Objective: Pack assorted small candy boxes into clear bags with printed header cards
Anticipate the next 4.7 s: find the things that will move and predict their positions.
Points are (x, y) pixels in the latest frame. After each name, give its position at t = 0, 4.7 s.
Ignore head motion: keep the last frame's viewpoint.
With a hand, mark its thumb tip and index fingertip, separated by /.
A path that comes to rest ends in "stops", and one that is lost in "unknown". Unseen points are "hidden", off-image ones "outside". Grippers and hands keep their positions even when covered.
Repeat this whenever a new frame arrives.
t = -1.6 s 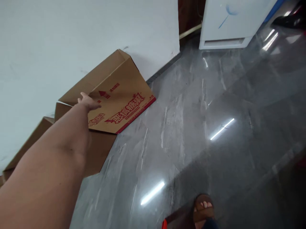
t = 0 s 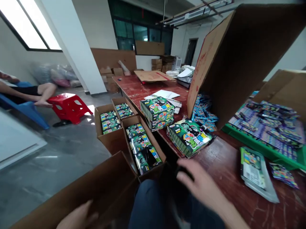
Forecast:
large brown carton with red print: (86, 198) (74, 213)
stack of green candy display boxes: (157, 113) (163, 117)
left hand: (108, 199)/(108, 191) (141, 120)/(145, 124)
right hand: (184, 173)/(181, 161) (165, 109)/(172, 112)

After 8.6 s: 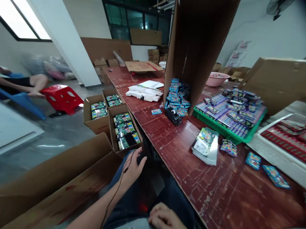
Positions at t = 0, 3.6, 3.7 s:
small blue candy box: (156, 112) (195, 119) (197, 118)
left hand: (145, 158)/(142, 148) (192, 129)/(197, 128) (197, 131)/(201, 126)
right hand: outside/(148, 221) (183, 159)/(184, 158) (189, 159)/(188, 157)

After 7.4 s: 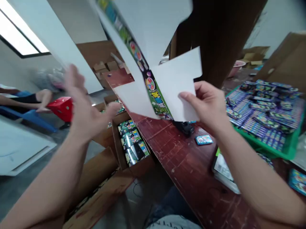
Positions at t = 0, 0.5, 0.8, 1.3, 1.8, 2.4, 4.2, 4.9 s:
white foldable display box with printed outside: (153, 80) (162, 116) (163, 129) (171, 153) (170, 148) (174, 151) (150, 121) (165, 120)
small blue candy box: (204, 140) (204, 140) (204, 140) (204, 140) (204, 140) (204, 140) (204, 140) (213, 138)
left hand: (109, 92)/(89, 72) (156, 111)/(164, 113) unknown
right hand: (182, 92)/(182, 92) (193, 123)/(188, 115) (178, 152)/(167, 143) (169, 149)/(167, 148) (206, 145)/(212, 128) (184, 144)/(194, 127) (185, 130)/(176, 128) (211, 144)/(224, 129)

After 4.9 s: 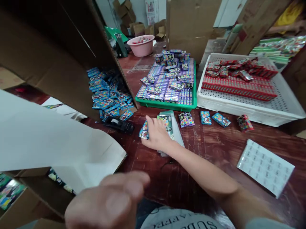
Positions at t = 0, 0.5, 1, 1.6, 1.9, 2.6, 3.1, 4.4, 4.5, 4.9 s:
small blue candy box: (145, 131) (203, 141) (202, 141) (206, 141) (208, 141) (208, 141) (208, 141) (210, 135) stops
clear bag with green header card: (166, 126) (166, 126) (166, 126) (187, 159) (194, 168) (198, 170) (182, 168) (198, 165) stops
small purple candy box: (189, 120) (189, 120) (189, 120) (189, 120) (189, 120) (189, 120) (187, 122) (224, 139) (223, 138) (220, 139)
right hand: (145, 138)/(149, 116) (197, 148)/(199, 128) (196, 144)/(196, 132) (192, 156)/(196, 138) (203, 162)/(207, 155) (204, 161)/(202, 164) (185, 126)/(184, 115) (226, 145)/(226, 129) (223, 143)/(228, 128) (227, 149)/(224, 130)

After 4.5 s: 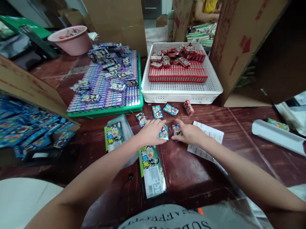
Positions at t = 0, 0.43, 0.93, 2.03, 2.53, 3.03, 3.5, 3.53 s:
left hand: (166, 140)/(167, 122) (167, 142)/(167, 125) (165, 147)/(167, 125) (167, 148)/(167, 125) (166, 147)/(167, 125) (166, 147)/(167, 125) (167, 145)/(167, 125) (167, 145)/(166, 125)
right hand: (173, 137)/(177, 120) (177, 142)/(174, 124) (169, 146)/(167, 144) (170, 144)/(168, 142) (171, 144)/(168, 143) (170, 146)/(166, 143) (172, 148)/(167, 145) (173, 147)/(168, 144)

